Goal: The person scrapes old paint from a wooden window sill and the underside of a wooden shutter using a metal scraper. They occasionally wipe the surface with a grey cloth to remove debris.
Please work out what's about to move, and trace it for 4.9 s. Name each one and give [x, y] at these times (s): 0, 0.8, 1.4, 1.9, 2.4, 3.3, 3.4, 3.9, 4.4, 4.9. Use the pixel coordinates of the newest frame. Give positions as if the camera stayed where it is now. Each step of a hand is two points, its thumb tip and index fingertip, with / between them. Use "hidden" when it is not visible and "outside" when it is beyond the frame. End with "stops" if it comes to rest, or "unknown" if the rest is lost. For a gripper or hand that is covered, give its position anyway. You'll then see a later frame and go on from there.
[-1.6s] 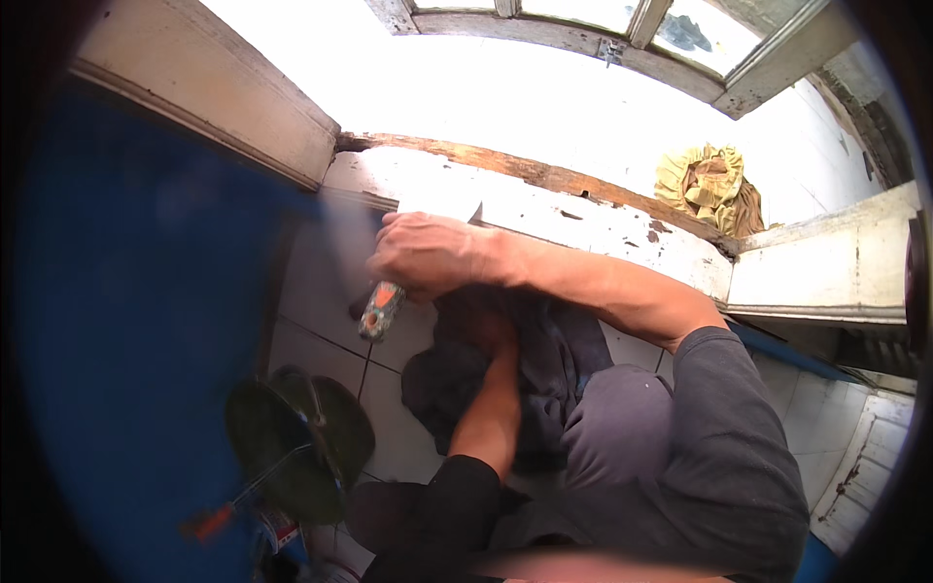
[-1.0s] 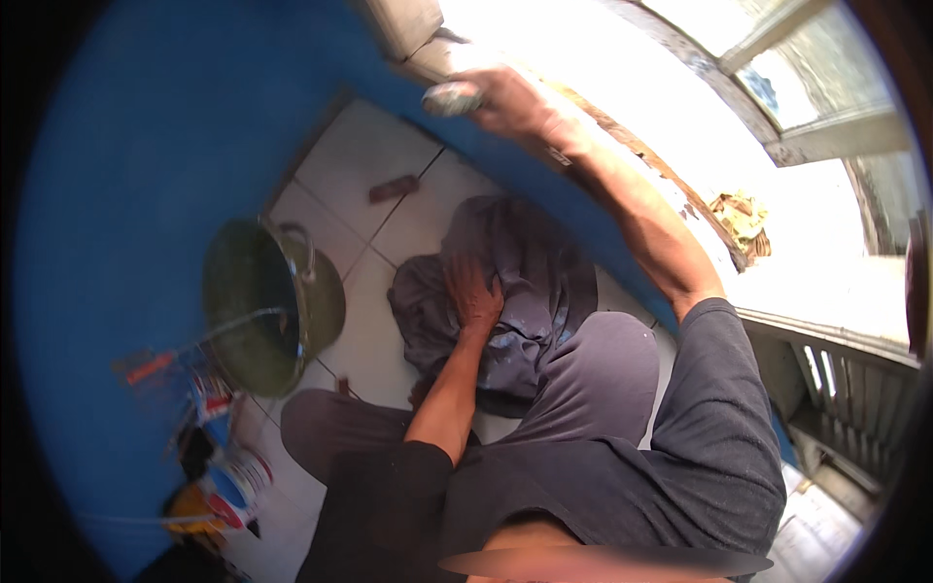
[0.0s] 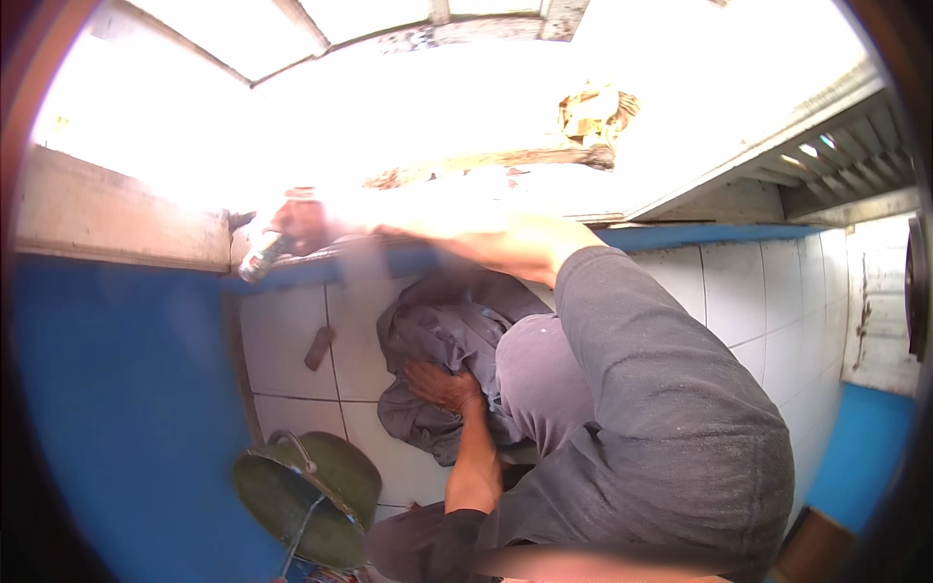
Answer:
metal scraper with green and orange handle: [289, 230] [467, 92] [439, 51] [380, 53] [397, 48] [563, 273] [567, 272] [611, 278] [604, 285] [620, 291]
large grey cloth: [455, 350] [455, 350] [455, 350] [455, 350] [455, 350] [466, 399] [465, 394] [451, 361] [503, 366] [515, 351]
left hand: [453, 355]/[417, 358] [455, 364]/[420, 361] [456, 363]/[423, 358] [457, 361]/[423, 355] [456, 352]/[422, 352] [314, 255]/[319, 243] [352, 241]/[350, 235] [411, 214]/[406, 214] [435, 228]/[432, 220] [508, 194]/[503, 187]
right hand: [251, 252]/[254, 243] [435, 56]/[452, 76] [400, 42]/[418, 48] [345, 59]/[362, 75] [350, 73]/[369, 83] [565, 284]/[569, 269] [567, 283]/[572, 269] [599, 287]/[607, 274] [595, 294]/[603, 281] [611, 297]/[620, 283]

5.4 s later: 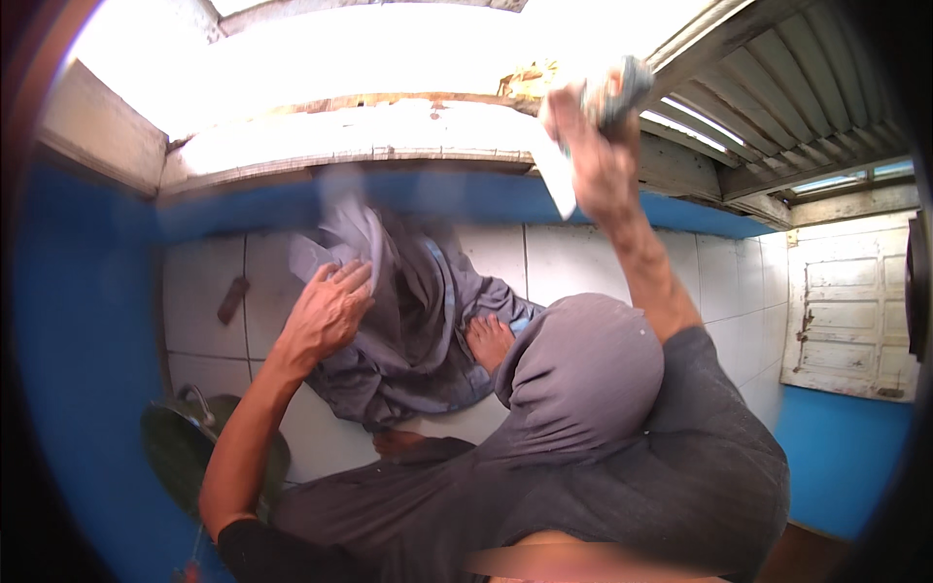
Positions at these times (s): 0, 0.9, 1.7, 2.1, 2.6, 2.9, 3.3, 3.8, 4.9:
metal scraper with green and orange handle: [590, 120] outside [605, 261] [609, 267] [597, 271] [586, 271] [545, 260] [562, 258] [553, 253]
large grey cloth: [408, 313] [400, 314] [444, 286] [422, 311] [417, 297] [416, 297] [387, 299] [373, 318] [368, 319]
left hand: [359, 302]/[360, 286] [375, 321]/[377, 310] [535, 150]/[529, 147] [511, 233]/[526, 211] [532, 192]/[541, 171] [387, 159]/[389, 146] [376, 171]/[376, 154] [241, 171]/[239, 178] [230, 150]/[230, 152]
right hand: [542, 102]/[539, 104] outside [577, 251]/[595, 278] [585, 263]/[600, 290] [572, 271]/[590, 291] [559, 269]/[573, 293] [539, 262]/[555, 284] [536, 260]/[547, 279] [535, 258]/[546, 275]

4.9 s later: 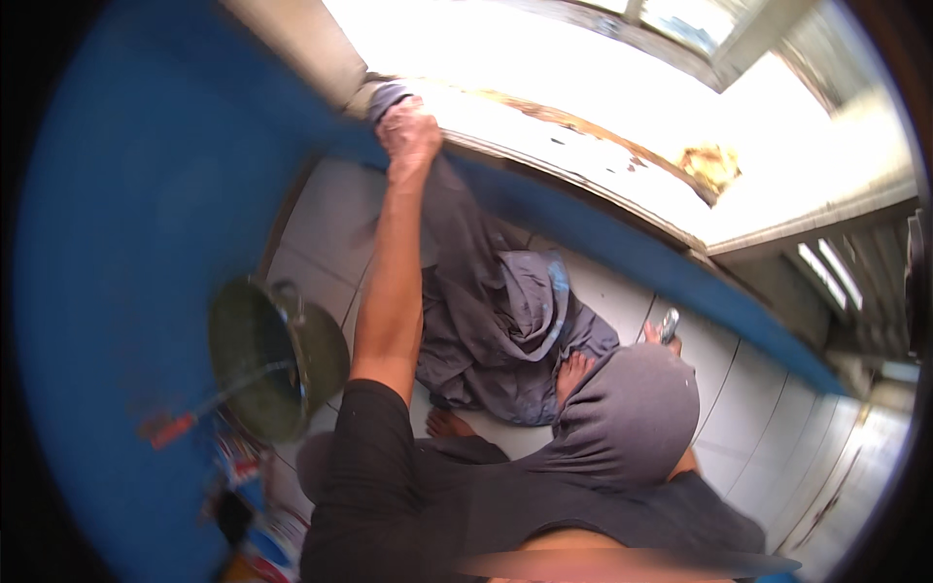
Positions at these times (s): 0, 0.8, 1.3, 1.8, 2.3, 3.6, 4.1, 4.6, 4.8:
metal scraper with green and orange handle: [668, 329] [685, 316] [598, 179] [433, 168] [421, 77] [655, 253] [685, 298] [744, 253] [633, 182]
large grey cloth: [493, 309] [500, 312] [504, 317] [504, 317] [504, 317] [513, 321] [506, 316] [533, 322] [533, 322]
left hand: [428, 105]/[427, 107] [453, 276]/[440, 262] [480, 302]/[448, 284] [491, 309]/[451, 290] [496, 305]/[460, 292] [474, 252]/[463, 259] [452, 181]/[439, 184] [538, 160]/[542, 163] [605, 162]/[633, 167]
right hand: [651, 326]/[652, 346] [665, 290]/[665, 314] [589, 186]/[581, 169] [434, 169]/[425, 157] [408, 91]/[409, 87] [616, 249]/[641, 266] [655, 291]/[665, 306] [706, 238]/[717, 247] [580, 219]/[587, 188]

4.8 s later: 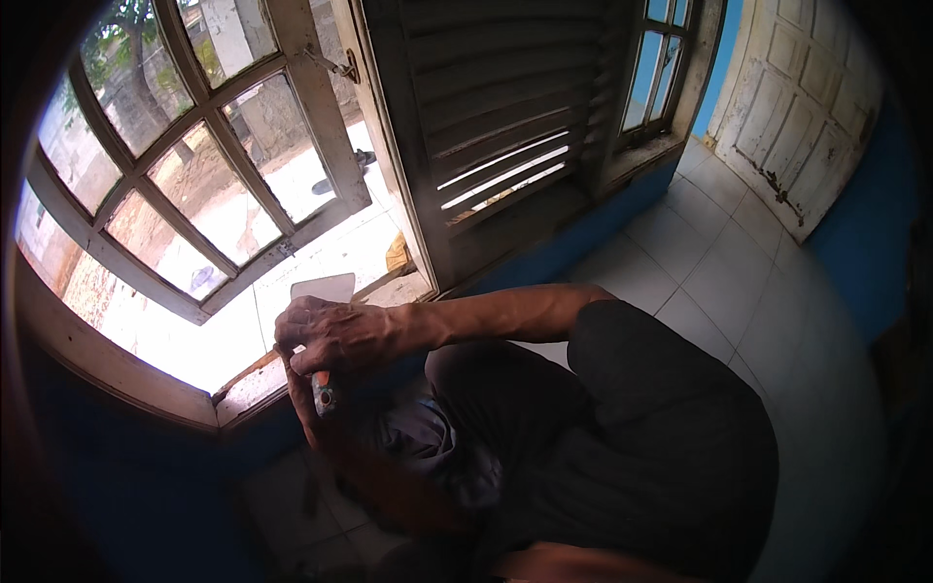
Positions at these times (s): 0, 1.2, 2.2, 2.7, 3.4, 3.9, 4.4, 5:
metal scraper with green and orange handle: [322, 338] [422, 158] [601, 113] [590, 118] [587, 128] [585, 128] [591, 122] [585, 127]
left hand: [292, 351]/[315, 334] [216, 361]/[246, 326] [293, 311]/[292, 323] [413, 376]/[403, 382] [431, 396]/[421, 398] stops
right hand: [325, 378]/[310, 364] [452, 136]/[432, 105] [606, 118]/[604, 97] [595, 120]/[599, 104] [591, 132]/[593, 114] [587, 131]/[592, 117] [598, 125]/[601, 104] [586, 132]/[587, 122]

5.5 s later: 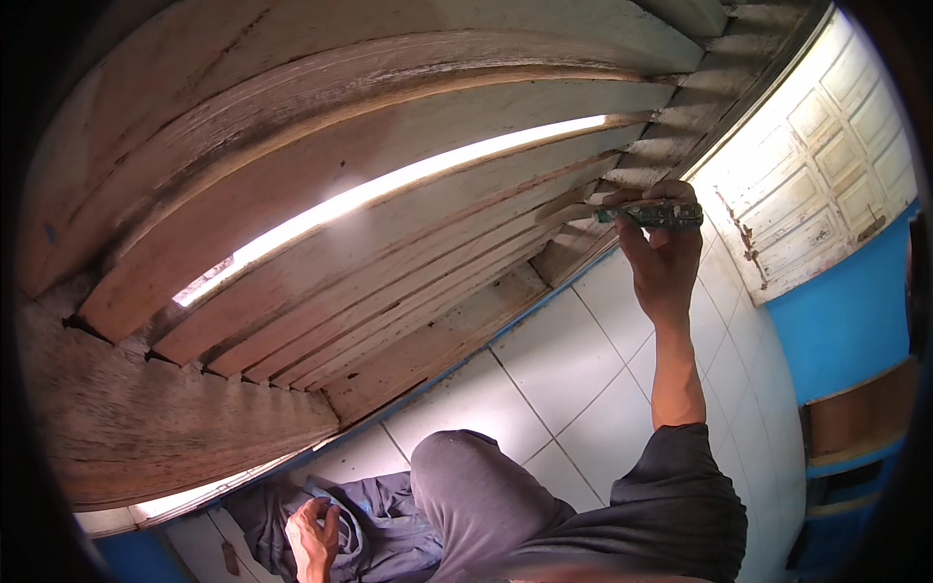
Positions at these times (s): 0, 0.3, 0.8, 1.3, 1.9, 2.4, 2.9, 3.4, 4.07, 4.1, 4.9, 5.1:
metal scraper with green and orange handle: [612, 216] [606, 219] [580, 218] [594, 221] [567, 238] [697, 184] [667, 164] [644, 166] [647, 180] [637, 178] [628, 180] [644, 179]
right hand: [610, 224]/[624, 199] [596, 223]/[615, 201] [588, 227]/[608, 203] [598, 227]/[623, 204] [575, 249]/[599, 223] [705, 188]/[745, 160] [676, 162]/[702, 131] [658, 160]/[679, 127] [638, 185]/[643, 163] [635, 184]/[643, 162] [634, 182]/[648, 159] [640, 183]/[657, 161]

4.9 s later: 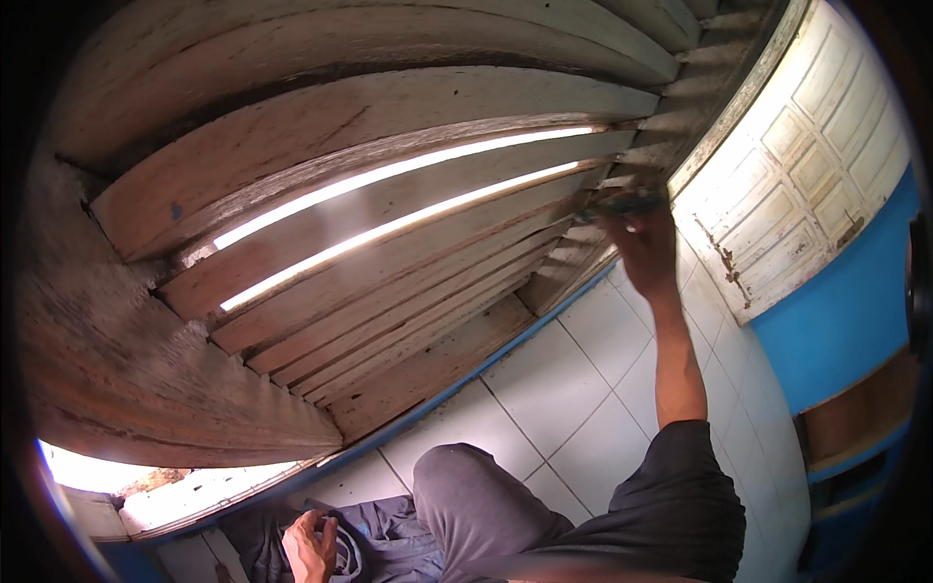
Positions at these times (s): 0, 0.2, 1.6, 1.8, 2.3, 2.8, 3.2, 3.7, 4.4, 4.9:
metal scraper with green and orange handle: [595, 214] [608, 212] [576, 305] [567, 289] [558, 280] [543, 273] [537, 271] [518, 279] [486, 305] [468, 315]
right hand: [600, 215]/[611, 194] [606, 216]/[619, 195] [576, 310]/[597, 290] [568, 295]/[587, 278] [558, 282]/[572, 269] [543, 269]/[556, 249] [537, 270]/[545, 258] [520, 279]/[529, 269] [487, 310]/[495, 297] [469, 320]/[476, 305]

